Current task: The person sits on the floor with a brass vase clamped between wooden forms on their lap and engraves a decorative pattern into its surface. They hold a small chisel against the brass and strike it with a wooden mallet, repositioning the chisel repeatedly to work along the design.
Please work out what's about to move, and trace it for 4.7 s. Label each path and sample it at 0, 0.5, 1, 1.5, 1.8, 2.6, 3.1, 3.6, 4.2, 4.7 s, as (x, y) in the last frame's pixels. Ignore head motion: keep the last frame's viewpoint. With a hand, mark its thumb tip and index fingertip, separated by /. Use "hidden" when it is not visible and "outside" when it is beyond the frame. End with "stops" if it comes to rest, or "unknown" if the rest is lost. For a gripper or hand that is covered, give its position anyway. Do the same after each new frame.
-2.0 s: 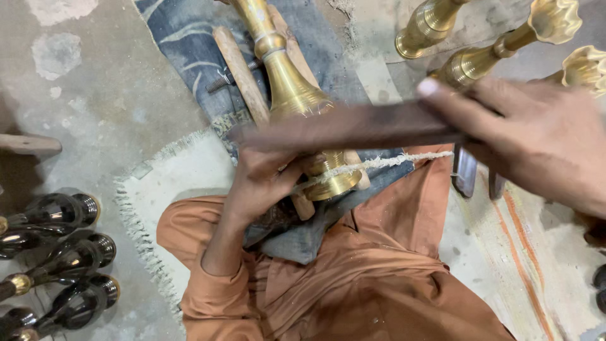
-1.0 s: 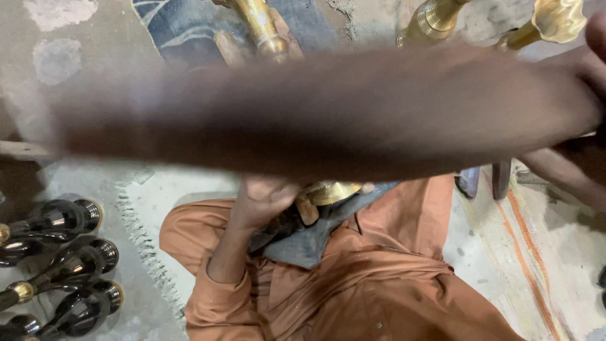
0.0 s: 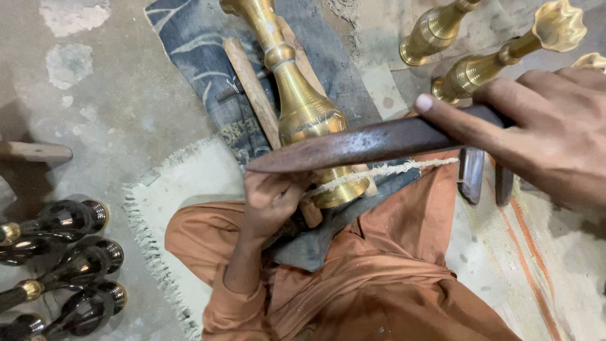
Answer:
dark wooden mallet stick: (402, 137) (401, 96) (354, 89) (342, 98) (306, 91) (346, 102) (329, 129) (390, 119) (404, 113) (398, 73)
small metal chisel: hidden (287, 161) (286, 159) (286, 160) (286, 160) hidden hidden hidden (264, 192) (298, 153)
left hand: (308, 176)/(310, 172) (306, 155)/(294, 152) (303, 155)/(292, 151) (303, 156)/(293, 153) (303, 155)/(292, 154) (307, 162)/(292, 153) (308, 169)/(297, 163) (312, 168)/(305, 166) (285, 182)/(267, 184) (316, 157)/(301, 143)
right hand: (495, 141)/(434, 102) (497, 90)/(420, 62) (423, 72)/(326, 57) (400, 68)/(298, 68) (381, 93)/(294, 51) (397, 91)/(304, 76) (391, 109)/(315, 77) (414, 111)/(337, 91) (480, 98)/(402, 81) (459, 78)/(401, 47)

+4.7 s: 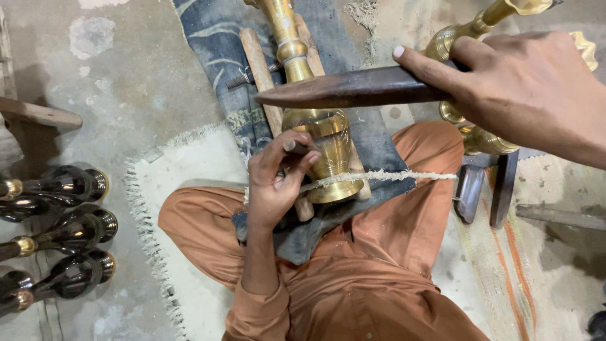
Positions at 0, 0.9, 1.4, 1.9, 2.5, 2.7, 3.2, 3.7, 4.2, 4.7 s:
dark wooden mallet stick: (407, 83) (363, 91) (355, 99) (360, 103) (344, 112) (357, 110) (365, 103) (396, 58) (338, 100) (319, 121)
small metal chisel: (300, 149) (293, 151) (287, 161) hidden hidden hidden (281, 175) (285, 155) hidden hidden
left hand: (316, 155)/(304, 139) (310, 154)/(298, 146) (308, 159)/(298, 152) (307, 160)/(297, 166) (304, 166)/(296, 164) (304, 167)/(290, 162) (301, 168)/(289, 165) (302, 154)/(288, 146) (300, 156)/(291, 164) (299, 166)/(285, 165)
right hand: (467, 96)/(413, 59) (431, 77)/(337, 48) (414, 85)/(330, 72) (399, 104)/(311, 90) (402, 99)/(299, 99) (391, 92)/(301, 89) (434, 89)/(346, 79) (427, 62)/(359, 31) (352, 84)/(252, 83) (376, 98)/(281, 90)

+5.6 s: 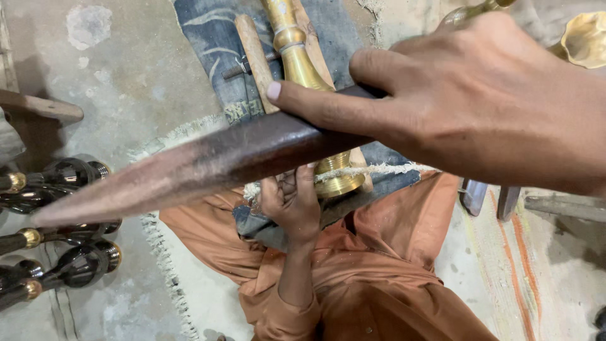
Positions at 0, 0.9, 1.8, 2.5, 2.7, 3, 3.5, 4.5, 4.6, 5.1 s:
dark wooden mallet stick: (303, 133) (424, 127) (429, 183) (434, 181) (462, 155) (423, 120) (423, 88) (399, 71) (412, 70) (381, 97)
small metal chisel: hidden (329, 151) hidden hidden (309, 123) (282, 142) (292, 145) (291, 152) (293, 154) (302, 157)
left hand: (304, 163)/(295, 161) (324, 162)/(332, 141) (337, 165)/(370, 161) (333, 169)/(366, 161) (323, 134)/(320, 119) (302, 148)/(284, 123) (312, 151)/(300, 138) (310, 152)/(301, 148) (312, 153)/(298, 146) (317, 158)/(308, 151)
right hand: (386, 111)/(297, 90) (463, 146)/(465, 88) (436, 184)/(454, 166) (451, 177)/(472, 162) (454, 167)/(491, 142) (451, 140)/(449, 95) (462, 97)/(434, 50) (456, 61)/(385, 34) (461, 65)/(399, 33) (413, 77)/(356, 51)

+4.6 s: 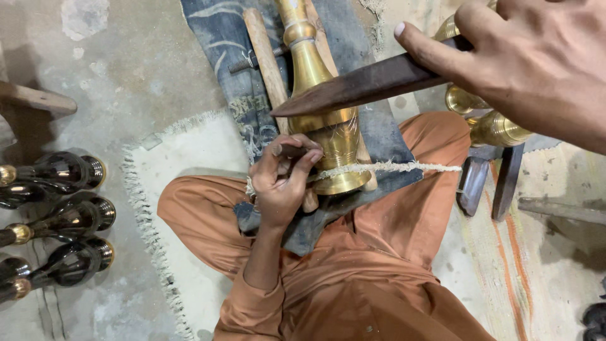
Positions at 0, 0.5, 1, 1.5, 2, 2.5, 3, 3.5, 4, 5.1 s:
dark wooden mallet stick: (417, 70) (389, 95) (392, 106) (440, 154) (454, 125) (501, 118) (416, 122) (376, 92) (315, 88) (420, 128)
small metal chisel: (294, 152) (303, 155) (312, 159) (325, 154) (340, 150) (342, 161) (323, 159) (306, 157) (291, 158) (349, 132)
left hand: (314, 151)/(300, 144) (318, 156)/(310, 149) (324, 168)/(321, 157) (329, 173)/(348, 147) (339, 166)/(347, 140) (326, 169)/(352, 146) (315, 171)/(330, 157) (321, 162)/(316, 153) (308, 159)/(297, 152) (358, 150)/(373, 111)
right hand: (464, 66)/(405, 33) (420, 76)/(367, 48) (449, 115)/(433, 44) (486, 144)/(478, 115) (490, 144)/(483, 96) (489, 126)/(518, 79) (454, 123)/(441, 61) (454, 103)/(412, 36) (386, 84)/(320, 39) (434, 158)/(440, 113)

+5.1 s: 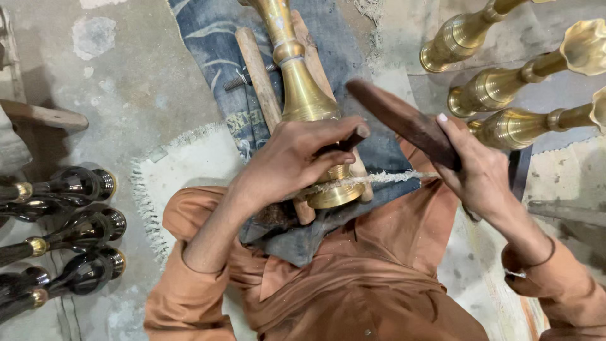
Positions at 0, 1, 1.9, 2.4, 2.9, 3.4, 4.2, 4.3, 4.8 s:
dark wooden mallet stick: (421, 133) (454, 145) (420, 85) (408, 121) (365, 114) (374, 96) (411, 120) (406, 122) (458, 100)
small metal chisel: (346, 142) (354, 149) (308, 151) (308, 154) (307, 156) (306, 158) (333, 126) (336, 129) (340, 134)
left hand: (356, 159)/(369, 120) (350, 163)/(368, 139) (321, 157)/(314, 146) (306, 161)/(291, 153) (304, 166)/(292, 167) (322, 158)/(310, 147) (342, 147)/(340, 105) (345, 147)/(351, 106) (344, 150)/(349, 115)
right hand: (438, 163)/(441, 118) (456, 157)/(493, 126) (475, 107)/(454, 35) (480, 121)/(413, 76) (449, 102)/(411, 54) (451, 104)/(396, 51) (437, 143)/(433, 103) (428, 146)/(428, 107) (455, 119)/(485, 75)

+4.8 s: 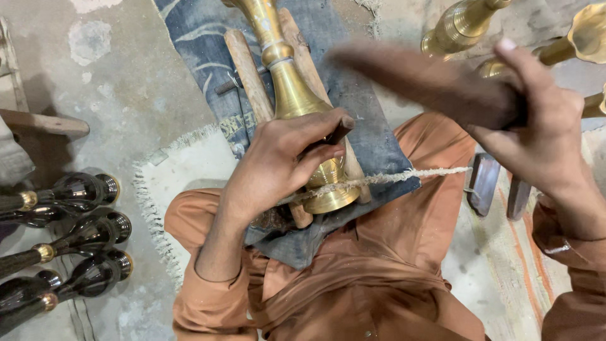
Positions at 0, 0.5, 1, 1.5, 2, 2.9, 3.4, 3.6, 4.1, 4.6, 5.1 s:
dark wooden mallet stick: (459, 93) (436, 86) (426, 96) (402, 87) (313, 57) (414, 44) (356, 68) (330, 79) (342, 45) (389, 85) (392, 88)
small metal chisel: (336, 134) (329, 131) (314, 136) (281, 153) (284, 156) (278, 149) (277, 153) (281, 153) (288, 144) hidden hidden
left hand: (341, 150)/(345, 115) (337, 150)/(331, 121) (324, 149)/(316, 129) (301, 152)/(284, 146) (305, 156)/(293, 153) (300, 149)/(284, 141) (300, 148)/(281, 143) (302, 148)/(284, 145) (307, 146)/(296, 143) (307, 150)/(294, 150) (307, 152)/(295, 153)
right hand: (456, 113)/(488, 66) (465, 112)/(476, 51) (469, 112)/(450, 54) (460, 80)/(398, 47) (384, 72)/(324, 18) (443, 45)/(395, 14) unknown

